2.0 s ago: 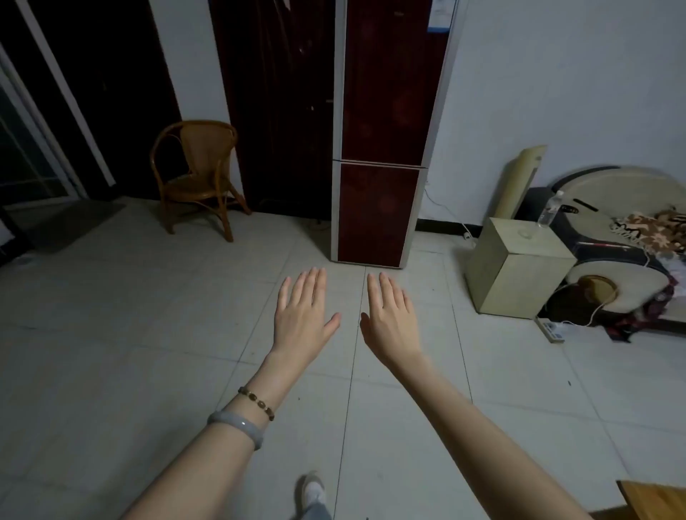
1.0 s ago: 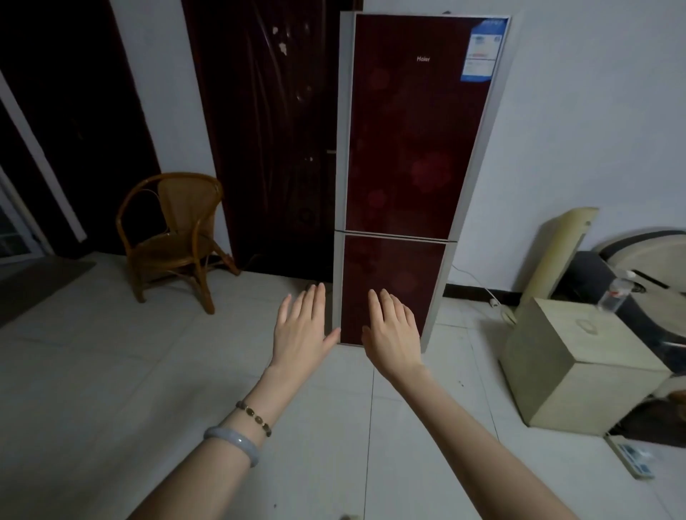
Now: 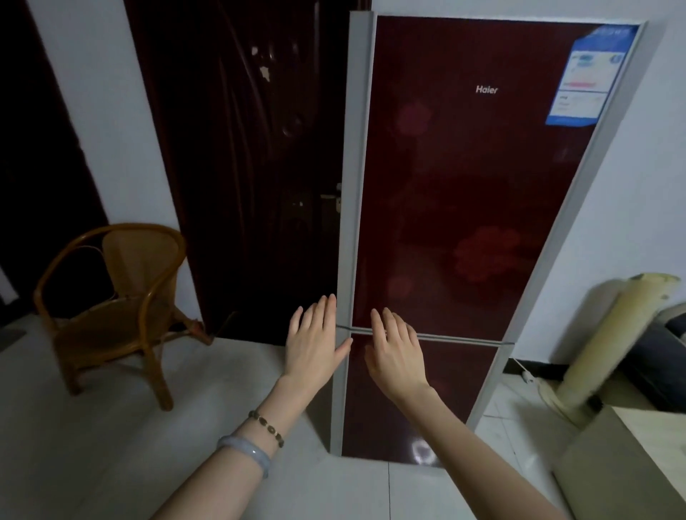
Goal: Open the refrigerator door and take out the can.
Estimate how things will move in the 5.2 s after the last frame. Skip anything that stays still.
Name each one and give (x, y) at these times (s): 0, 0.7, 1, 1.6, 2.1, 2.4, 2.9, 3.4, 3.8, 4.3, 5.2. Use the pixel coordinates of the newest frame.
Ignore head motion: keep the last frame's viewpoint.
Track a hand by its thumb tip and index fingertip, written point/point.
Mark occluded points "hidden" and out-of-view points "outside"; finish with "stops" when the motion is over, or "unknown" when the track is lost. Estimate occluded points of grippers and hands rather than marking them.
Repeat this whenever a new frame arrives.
dark red upper refrigerator door: (466, 182) (466, 182) (466, 182) (464, 178) (466, 184) (471, 199) (523, 228) (600, 250) (656, 253) outside (665, 222)
left hand: (350, 339)/(326, 299) (344, 246)/(330, 218) (348, 220)/(334, 193) (360, 205)/(348, 196) (356, 227)/(349, 216) (372, 246)/(363, 235) (449, 315)/(454, 281) (582, 407)/(593, 345) outside outside outside
right hand: (373, 359)/(379, 321) (362, 248)/(371, 230) (363, 234)/(366, 203) (367, 231)/(365, 197) (367, 258)/(377, 220) (382, 280)/(396, 238) (437, 340)/(477, 293) (605, 408)/(671, 372) outside outside outside

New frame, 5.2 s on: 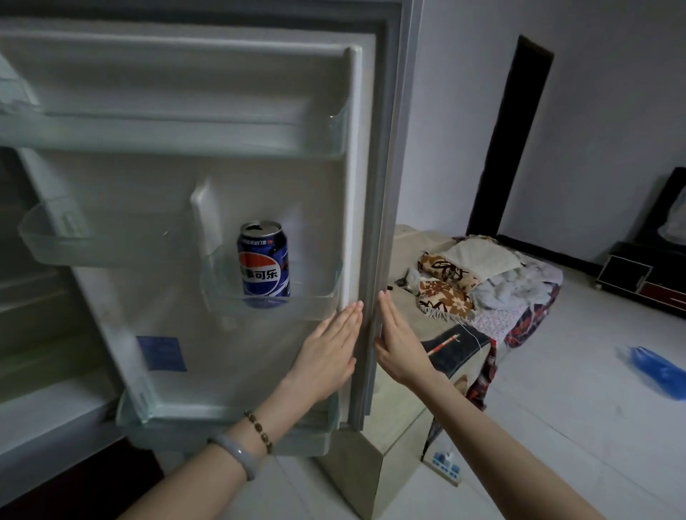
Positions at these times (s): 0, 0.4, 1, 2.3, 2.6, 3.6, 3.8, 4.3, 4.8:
dark red upper refrigerator door: (204, 231) (208, 227) (211, 225) (230, 229) stops
blue Pepsi can: (264, 264) (264, 264) (264, 264) (281, 261) (279, 237) (248, 325) (248, 331) (267, 381) (268, 391)
left hand: (360, 355)/(358, 308) (358, 333)/(357, 293) (357, 340)/(359, 298) (297, 257)/(270, 241) (288, 238)/(265, 209) (302, 352)/(270, 302) (356, 351)/(306, 305) (457, 387)/(408, 350) (498, 391)/(429, 357)
right hand: (379, 334)/(383, 287) (374, 315)/(379, 272) (372, 318)/(379, 276) (304, 277)/(286, 254) (305, 262)/(282, 218) (331, 376)/(294, 308) (376, 371)/(335, 309) (469, 389)/(434, 343) (473, 386)/(439, 344)

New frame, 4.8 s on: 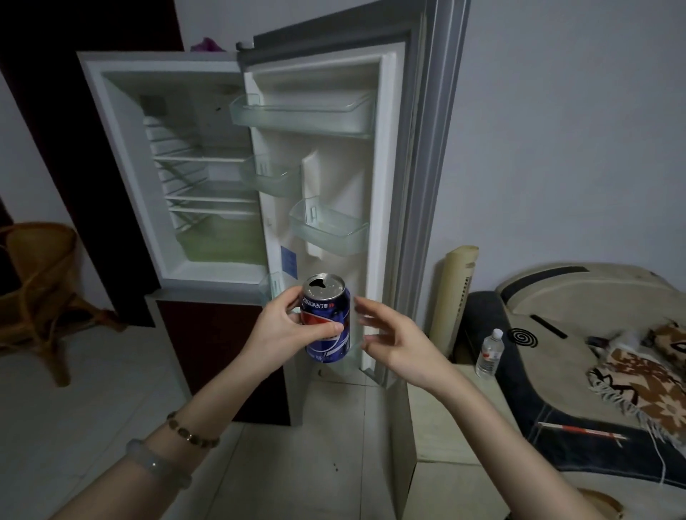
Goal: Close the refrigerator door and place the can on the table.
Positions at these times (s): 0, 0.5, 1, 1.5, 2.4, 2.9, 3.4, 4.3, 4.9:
dark red upper refrigerator door: (332, 204) (332, 202) (335, 203) (320, 207) (217, 197) (151, 187) (115, 169) (131, 152) (104, 146)
blue Pepsi can: (325, 317) (324, 314) (311, 311) (300, 311) (129, 351) (17, 315) outside (52, 235) (89, 211)
left hand: (343, 332)/(328, 292) (334, 329)/(323, 289) (319, 323)/(308, 284) (310, 324)/(296, 286) (139, 360)/(111, 329) (10, 325)/outside outside (37, 230)/(35, 214) (63, 206)/(71, 192)
right hand: (364, 342)/(355, 295) (414, 296)/(427, 256) (404, 289)/(427, 246) (377, 313)/(394, 261) (201, 339)/(174, 295) (86, 306)/(62, 276) (48, 270)/(37, 248) (79, 218)/(78, 202) (110, 206)/(108, 192)

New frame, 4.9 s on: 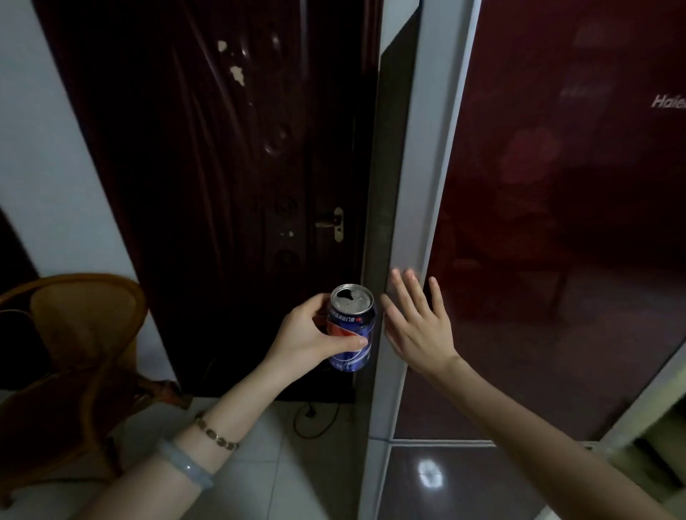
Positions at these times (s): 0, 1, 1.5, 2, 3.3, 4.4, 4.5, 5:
blue Pepsi can: (349, 328) (586, 482) hidden hidden hidden hidden hidden hidden
left hand: (363, 346)/(349, 303) (582, 512)/(583, 433) unknown
right hand: (388, 316)/(386, 289) outside/(592, 507) unknown

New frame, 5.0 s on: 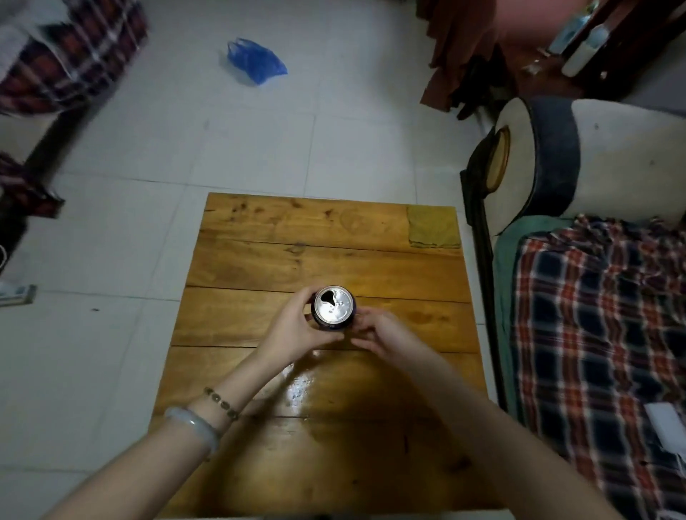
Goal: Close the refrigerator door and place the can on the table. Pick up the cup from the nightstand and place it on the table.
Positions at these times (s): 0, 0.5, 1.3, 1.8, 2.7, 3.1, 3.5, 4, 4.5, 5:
blue Pepsi can: (333, 309) (326, 327) stops
left hand: (344, 340)/(333, 293) (335, 347)/(323, 311) (288, 342)/(268, 295) outside unknown
right hand: (359, 332)/(347, 312) (345, 340)/(335, 329) (347, 324)/(346, 294) outside unknown

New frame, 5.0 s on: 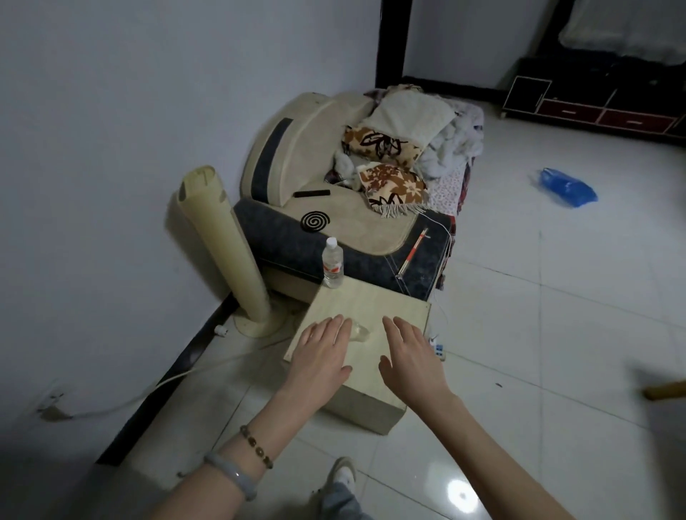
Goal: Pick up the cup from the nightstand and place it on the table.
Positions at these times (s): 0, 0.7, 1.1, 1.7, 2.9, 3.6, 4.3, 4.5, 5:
clear plastic cup: (356, 331) (356, 331) (356, 331) (362, 333) (433, 273) outside hidden hidden hidden
left hand: (353, 360)/(351, 312) (350, 316)/(347, 283) (353, 332)/(348, 305) (365, 340)/(355, 320) (427, 287)/(436, 254) outside unknown
right hand: (390, 377)/(387, 332) (387, 318)/(394, 292) (378, 334)/(387, 315) (371, 344)/(372, 328) (438, 303)/(448, 273) outside unknown

